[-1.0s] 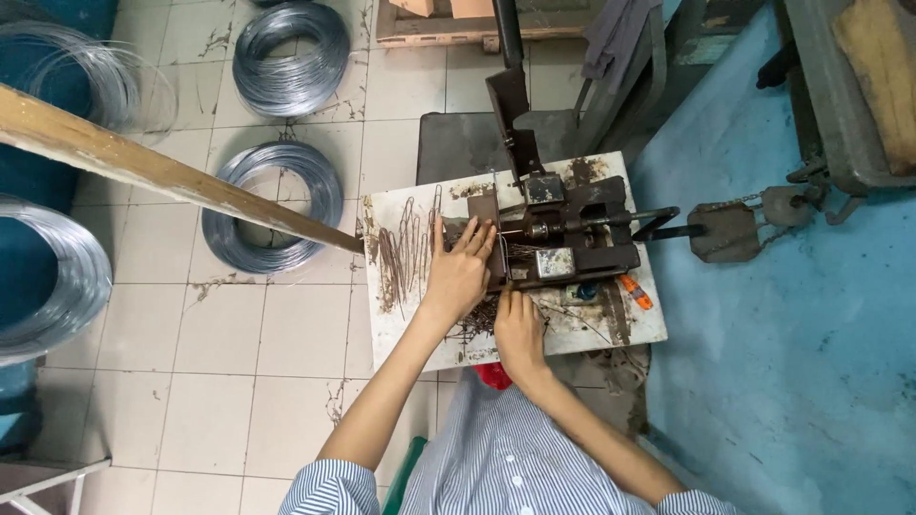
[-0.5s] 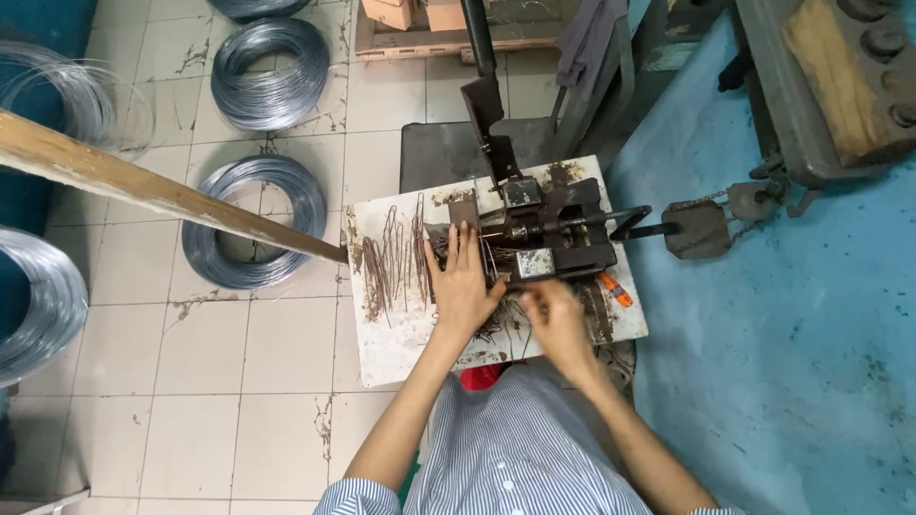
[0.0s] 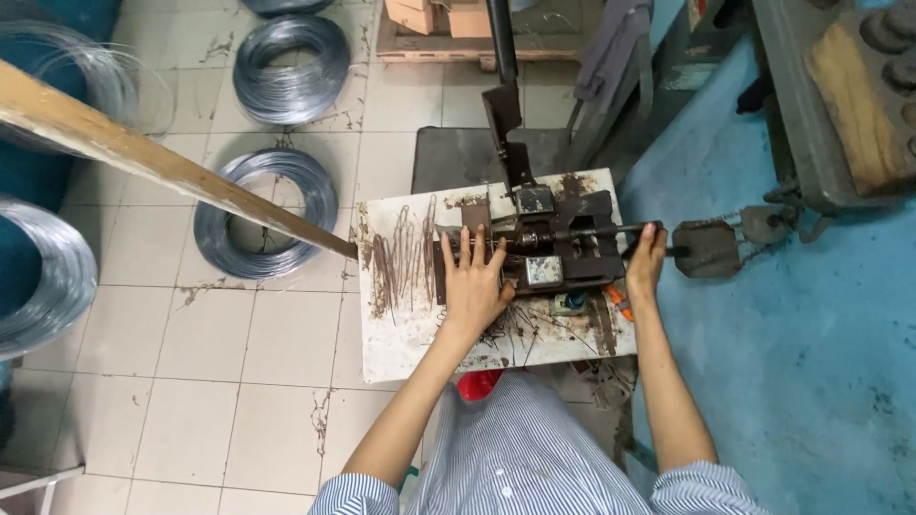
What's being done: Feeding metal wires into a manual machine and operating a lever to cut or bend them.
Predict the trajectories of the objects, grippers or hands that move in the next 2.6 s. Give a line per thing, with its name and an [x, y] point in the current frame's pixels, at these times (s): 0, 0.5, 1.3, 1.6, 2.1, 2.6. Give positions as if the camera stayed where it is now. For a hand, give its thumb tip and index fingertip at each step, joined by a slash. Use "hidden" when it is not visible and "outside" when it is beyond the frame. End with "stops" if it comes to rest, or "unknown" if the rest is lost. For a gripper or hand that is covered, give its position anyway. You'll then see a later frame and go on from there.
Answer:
black metal crank handle: [651, 242] [647, 240] [627, 187] [647, 137] [629, 158] [623, 174]
left hand: [508, 287]/[505, 241] [509, 286]/[498, 226] [506, 287]/[489, 226] stops
right hand: [653, 217]/[662, 224] [638, 225]/[633, 234] [635, 215]/[626, 222] [634, 212]/[629, 194] [636, 211]/[628, 204] [630, 214]/[616, 209]

